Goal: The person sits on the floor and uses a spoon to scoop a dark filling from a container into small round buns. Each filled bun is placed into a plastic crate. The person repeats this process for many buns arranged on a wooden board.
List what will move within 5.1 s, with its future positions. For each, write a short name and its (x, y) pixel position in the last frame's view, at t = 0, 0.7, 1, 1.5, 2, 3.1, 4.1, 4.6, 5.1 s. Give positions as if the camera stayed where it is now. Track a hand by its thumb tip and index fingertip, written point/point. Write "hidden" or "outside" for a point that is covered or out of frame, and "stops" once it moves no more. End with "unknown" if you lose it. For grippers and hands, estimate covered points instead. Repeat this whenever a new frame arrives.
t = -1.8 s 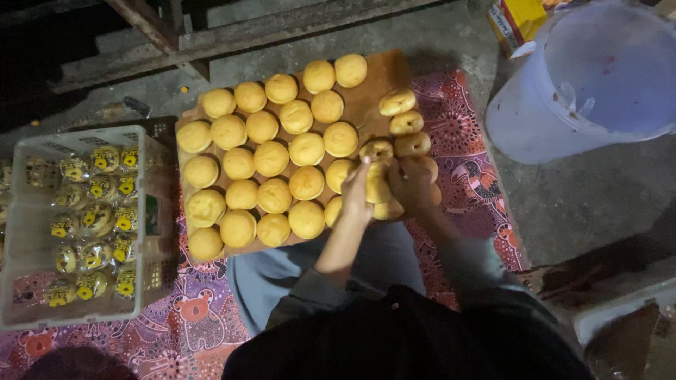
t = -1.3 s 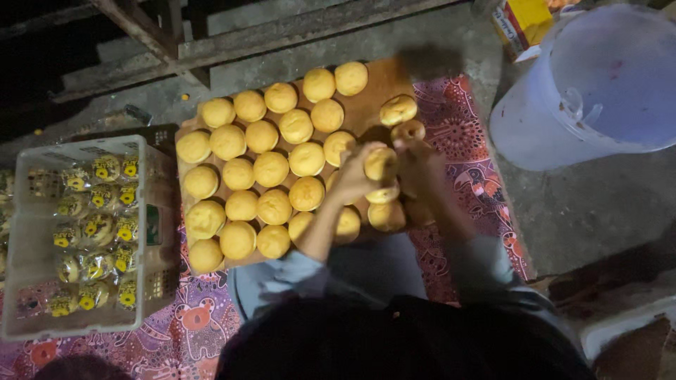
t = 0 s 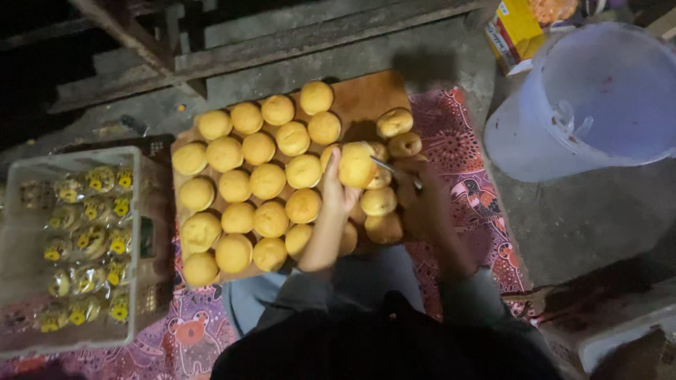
thin metal tool: (393, 170) hidden hidden hidden (474, 190) (352, 288) (368, 270) (375, 261) (386, 255)
round yellow bun: (356, 166) (371, 215) (366, 213) (370, 163) (370, 130) (360, 139) stops
round yellow bun: (346, 239) (346, 239) (346, 239) (346, 239) (346, 239) (317, 277) (353, 285) (342, 268) (344, 258)
left hand: (335, 150)/(351, 145) (367, 193)/(370, 184) (363, 188)/(368, 183) (376, 182)/(373, 147) (368, 138)/(369, 113) (309, 266)/(314, 244) (350, 260)/(356, 252) (352, 281)/(353, 242) (345, 231)/(352, 206)
right hand: (401, 175)/(404, 167) (383, 193)/(391, 199) (378, 196)/(379, 197) (404, 155)/(411, 157) (499, 174)/(495, 183) (362, 289)/(368, 290) (360, 259)/(368, 268) (385, 246)/(387, 243) (467, 261)/(467, 274)

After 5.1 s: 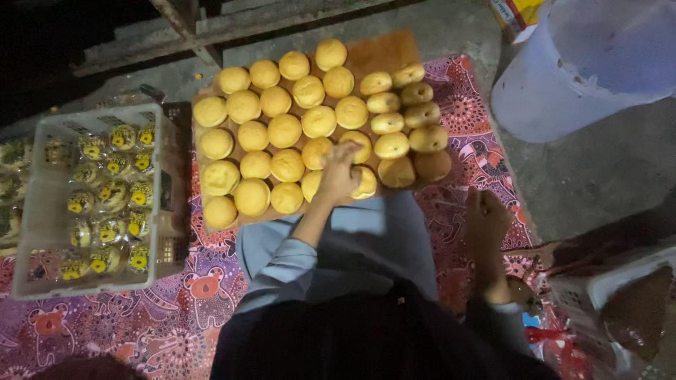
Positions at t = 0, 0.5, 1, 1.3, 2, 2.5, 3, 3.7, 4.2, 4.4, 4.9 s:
thin metal tool: (397, 183) (407, 177) hidden hidden hidden (393, 173) (476, 198) (388, 171) hidden hidden hidden
round yellow bun: (356, 147) (357, 153) (348, 193) (355, 205) (369, 206) (361, 171) (360, 155) stops
round yellow bun: (352, 112) (352, 112) (352, 112) (352, 112) (352, 112) (352, 112) (350, 103) (341, 156) (365, 194) (367, 200) (374, 180)
left hand: (355, 170)/(362, 145) (354, 149)/(346, 138) (351, 187)/(347, 168) (359, 191)/(364, 177) (358, 186)/(362, 180) (363, 192)/(365, 159) (349, 122)/(351, 112) (324, 147)/(328, 138) (372, 180)/(375, 168) (368, 175)/(376, 169) (367, 159)/(371, 155)
right hand: (473, 188)/(473, 203) (415, 180)/(416, 173) (370, 199)/(381, 204) (377, 187)/(378, 197) (376, 182)/(384, 190) (408, 162)/(414, 167) (499, 181)/(497, 195) (399, 174)/(400, 168) (384, 186)/(390, 188) (394, 179)/(396, 185) (388, 162)/(389, 167)

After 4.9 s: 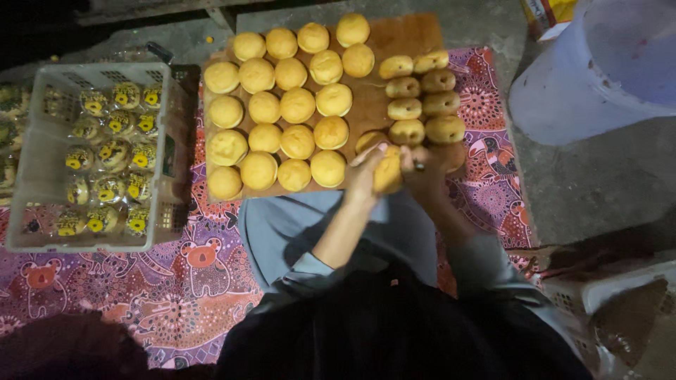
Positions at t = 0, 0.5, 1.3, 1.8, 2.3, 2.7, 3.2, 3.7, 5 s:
thin metal tool: hidden (408, 144) (496, 165) (430, 129) hidden hidden hidden (458, 128) (415, 127)
round yellow bun: (387, 170) (379, 142) (379, 118) stops
round yellow bun: (357, 60) (357, 60) (365, 55) (372, 92) (383, 150) (390, 159) (389, 160) (373, 93) (379, 96)
round yellow bun: (352, 30) (352, 30) (352, 30) (352, 30) (352, 30) (352, 30) (352, 30) (352, 30) (365, 96)
left hand: (382, 149)/(386, 145) (382, 164)/(390, 126) (359, 60)/(349, 51) (363, 92)/(354, 78) (389, 137)/(390, 126) (390, 138)/(391, 133) (381, 143)/(380, 137) (374, 111)/(379, 80) (347, 80)/(359, 77)
right hand: (402, 154)/(402, 159) (426, 128)/(434, 134) (524, 152)/(514, 162) (439, 135)/(441, 131) (402, 148)/(405, 149) (404, 141)/(405, 150) (397, 134)/(406, 149) (483, 113)/(479, 123) (427, 134)/(429, 127)

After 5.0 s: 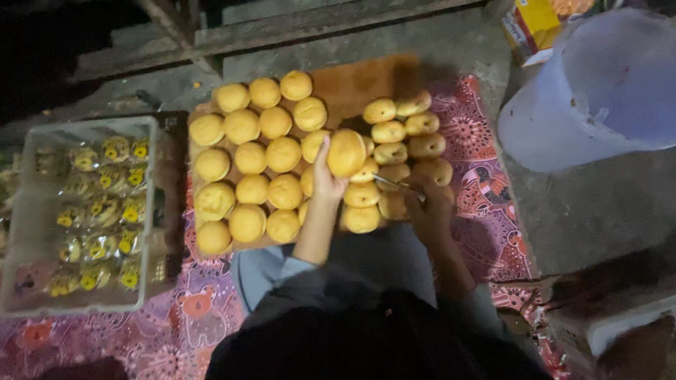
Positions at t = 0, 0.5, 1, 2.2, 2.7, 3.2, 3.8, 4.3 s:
thin metal tool: (395, 185) hidden hidden (480, 201) (462, 227) (356, 260) hidden hidden
round yellow bun: (345, 153) (343, 236) (354, 236) (364, 120) (351, 128) stops
round yellow bun: (305, 214) (305, 214) (305, 214) (305, 214) (305, 214) (319, 237) (331, 261) (345, 261)
left hand: (326, 139)/(338, 134) (347, 219)/(350, 204) (341, 215)/(347, 207) (362, 134)/(370, 108) (319, 180)/(308, 178) (313, 233)/(311, 218) (338, 250)/(333, 232) (336, 242)/(341, 235)
right hand: (408, 192)/(409, 184) (361, 230)/(370, 231) (369, 211)/(379, 227) (511, 184)/(502, 200) (490, 215)/(477, 224) (367, 266)/(368, 259) (351, 256)/(355, 260) (353, 250)/(360, 253)

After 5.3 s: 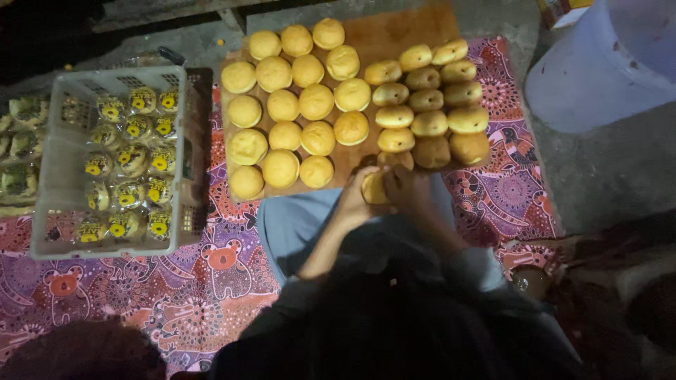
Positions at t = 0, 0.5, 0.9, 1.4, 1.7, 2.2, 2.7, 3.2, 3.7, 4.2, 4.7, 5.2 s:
thin metal tool: hidden (403, 172) (431, 168) (377, 143) (371, 167) (395, 162) (418, 158) (438, 154) (472, 173) (391, 143) hidden hidden
round yellow bun: (374, 188) (359, 154) stops
round yellow bun: (351, 128) (351, 128) (351, 128) (341, 144) (349, 158) (374, 187) (379, 184) (355, 137) (358, 130) stops
round yellow bun: (352, 95) (352, 95) (352, 95) (352, 95) (352, 95) (352, 95) (352, 95) (352, 95) (351, 92) (340, 132) (365, 169) (375, 164)
left hand: (384, 199)/(375, 167) (354, 177)/(373, 159) (363, 127)/(344, 109) (316, 125)/(329, 120) (344, 142)/(349, 134) (366, 163)/(374, 160) (365, 166)/(370, 160) (356, 156)/(365, 123) (347, 95)/(328, 73) (322, 119)/(329, 111) (366, 153)/(364, 140) (361, 146)/(363, 140)
right hand: (386, 167)/(393, 175) (423, 159)/(429, 158) (450, 155)/(450, 161) (386, 146)/(393, 138) (376, 160)/(385, 160) (397, 170)/(403, 175) (383, 163)/(388, 162) (462, 134)/(459, 143) (505, 156)/(496, 162) (404, 148)/(404, 141) (387, 158)/(389, 164) (387, 143)/(393, 155)

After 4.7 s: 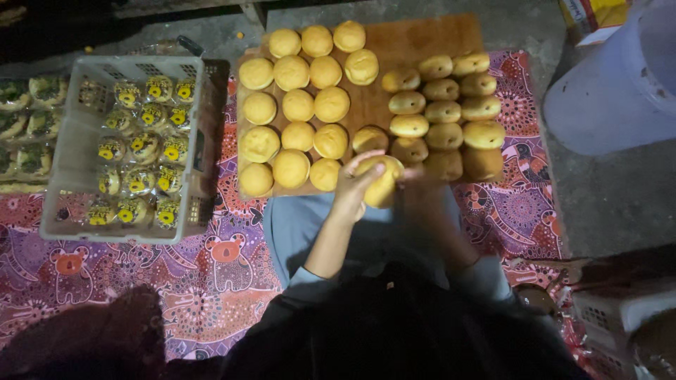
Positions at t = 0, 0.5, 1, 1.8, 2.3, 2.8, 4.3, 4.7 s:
thin metal tool: hidden hidden hidden (481, 173) (420, 125) (403, 177) hidden (466, 137)
round yellow bun: (379, 180) (389, 176) (389, 174) (372, 135) stops
round yellow bun: (361, 66) (361, 66) (361, 66) (370, 64) (370, 107) (373, 179) (386, 173) (373, 92)
left hand: (382, 166)/(381, 153) (377, 158)/(380, 153) (406, 201)/(385, 157) (367, 76)/(355, 56) (358, 103)/(358, 90) (378, 175)/(373, 152) (397, 167)/(389, 152) (370, 115)/(376, 87)
right hand: (403, 173)/(404, 179) (404, 157)/(408, 170) (406, 153)/(413, 167) (509, 156)/(503, 174) (431, 128)/(435, 127) (409, 166)/(420, 170) (400, 158)/(405, 163) (495, 122)/(491, 127)

